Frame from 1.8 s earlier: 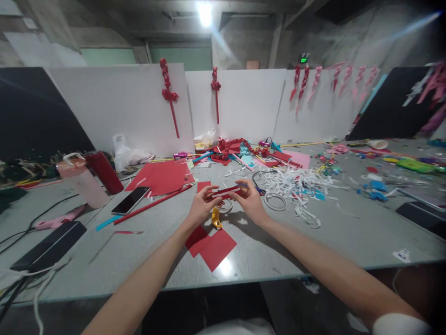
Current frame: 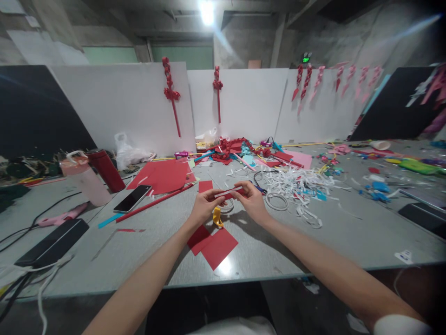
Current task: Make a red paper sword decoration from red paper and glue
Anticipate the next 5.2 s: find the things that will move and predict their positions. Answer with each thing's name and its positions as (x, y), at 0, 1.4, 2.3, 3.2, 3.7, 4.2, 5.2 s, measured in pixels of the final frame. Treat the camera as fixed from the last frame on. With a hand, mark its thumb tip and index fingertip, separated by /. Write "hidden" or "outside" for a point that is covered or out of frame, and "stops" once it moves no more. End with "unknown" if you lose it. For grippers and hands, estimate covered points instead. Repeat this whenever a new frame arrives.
small red paper piece: (227, 192) (226, 201) (225, 198) (227, 200) (227, 199) (225, 197) (225, 193)
left hand: (226, 198)/(225, 193) (222, 198)/(224, 201) (219, 202)/(221, 204) (219, 202)/(224, 204) (216, 202)/(221, 204) (213, 198)/(216, 201) (217, 191)/(216, 196)
right hand: (233, 192)/(235, 186) (227, 201)/(225, 204) (230, 202)/(228, 202) (230, 204)/(230, 208) (231, 205)/(230, 208) (231, 203)/(229, 206) (233, 191)/(234, 200)

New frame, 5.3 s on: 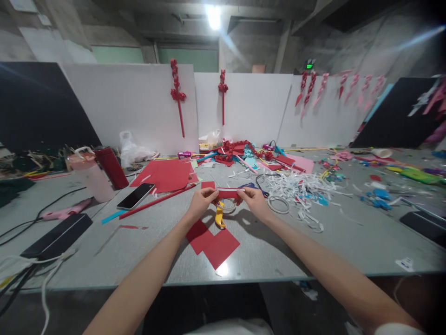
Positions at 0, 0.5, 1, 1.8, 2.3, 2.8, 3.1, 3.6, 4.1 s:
left hand: (221, 192)/(220, 197) (222, 193)/(221, 197) (225, 196)/(225, 201) (227, 205)/(232, 205) (227, 205)/(231, 205) (227, 204)/(230, 205) (218, 195)/(218, 198) (212, 192)/(213, 190) (221, 196)/(222, 195)
right hand: (238, 190)/(236, 199) (240, 188)/(238, 199) (232, 198)/(228, 197) (231, 202)/(228, 202) (231, 203)/(227, 203) (233, 200)/(230, 201) (244, 191)/(242, 193) (279, 180)/(278, 170) (231, 204)/(229, 190)

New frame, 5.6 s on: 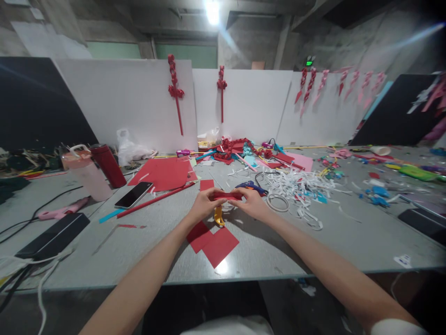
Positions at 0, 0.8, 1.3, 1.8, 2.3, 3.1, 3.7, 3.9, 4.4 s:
small red paper piece: (227, 195) (228, 197) (229, 198) (228, 199) (228, 199) (228, 201) (226, 202) (228, 203) (232, 205)
left hand: (227, 200)/(225, 196) (228, 199)/(227, 199) (227, 199)/(228, 201) (228, 199)/(227, 205) (227, 202)/(229, 203) (220, 204)/(224, 205) stops
right hand: (230, 201)/(229, 196) (230, 200)/(228, 198) (230, 199)/(228, 199) (230, 200)/(229, 202) (231, 202)/(229, 204) (227, 206)/(226, 205) (225, 206)/(228, 210) (228, 206)/(227, 207) (232, 205)/(229, 206)

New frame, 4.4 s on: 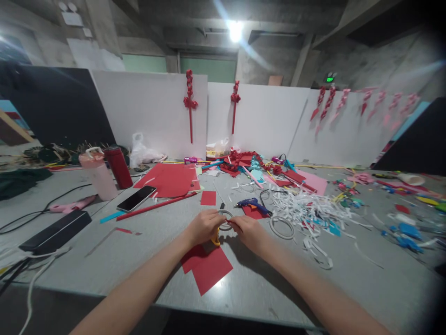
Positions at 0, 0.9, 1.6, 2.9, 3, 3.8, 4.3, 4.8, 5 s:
small red paper piece: (231, 223) (229, 219) (225, 219) (227, 216) stops
left hand: (223, 222)/(225, 224) (221, 219)/(223, 222) (227, 223)/(230, 217) stops
right hand: (231, 224)/(228, 224) (233, 222)/(229, 224) (233, 218)/(237, 228) (232, 222)/(227, 214) (232, 221)/(227, 214) (230, 222)/(224, 216) (233, 220)/(226, 214) stops

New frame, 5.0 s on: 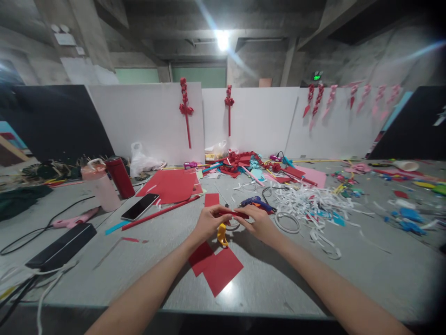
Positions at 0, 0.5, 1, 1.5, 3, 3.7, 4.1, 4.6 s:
left hand: (233, 215)/(232, 213) (232, 214)/(229, 215) (230, 212)/(227, 212) (230, 213)/(227, 211) (230, 215)/(231, 218) (231, 214)/(230, 220) (234, 216)/(234, 221) (231, 215)/(231, 223)
right hand: (236, 219)/(232, 212) (236, 217)/(234, 215) (236, 217)/(235, 213) (236, 217)/(235, 213) (237, 215)/(236, 216) (237, 211)/(235, 208) (237, 213)/(231, 212) (242, 208)/(239, 221)

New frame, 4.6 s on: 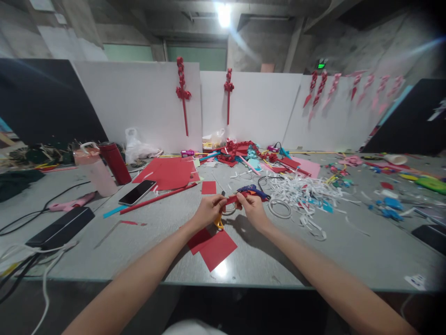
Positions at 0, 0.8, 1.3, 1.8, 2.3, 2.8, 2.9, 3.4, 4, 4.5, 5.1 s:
left hand: (227, 200)/(227, 208) (224, 195)/(223, 197) (227, 199)/(224, 198) (228, 200)/(226, 200) (226, 199)/(225, 195) (225, 197)/(225, 194) (225, 198)/(225, 197) (229, 205)/(231, 205) (207, 190)/(207, 194) (189, 192)/(188, 188) (188, 191)/(188, 188)
right hand: (238, 194)/(235, 207) (230, 205)/(227, 201) (232, 203)/(228, 201) (233, 203)/(229, 205) (232, 203)/(228, 200) (233, 203)/(229, 201) (233, 203)/(230, 202) (232, 204)/(236, 212) (232, 203)/(237, 212) (235, 199)/(232, 200) (237, 199)/(233, 201)

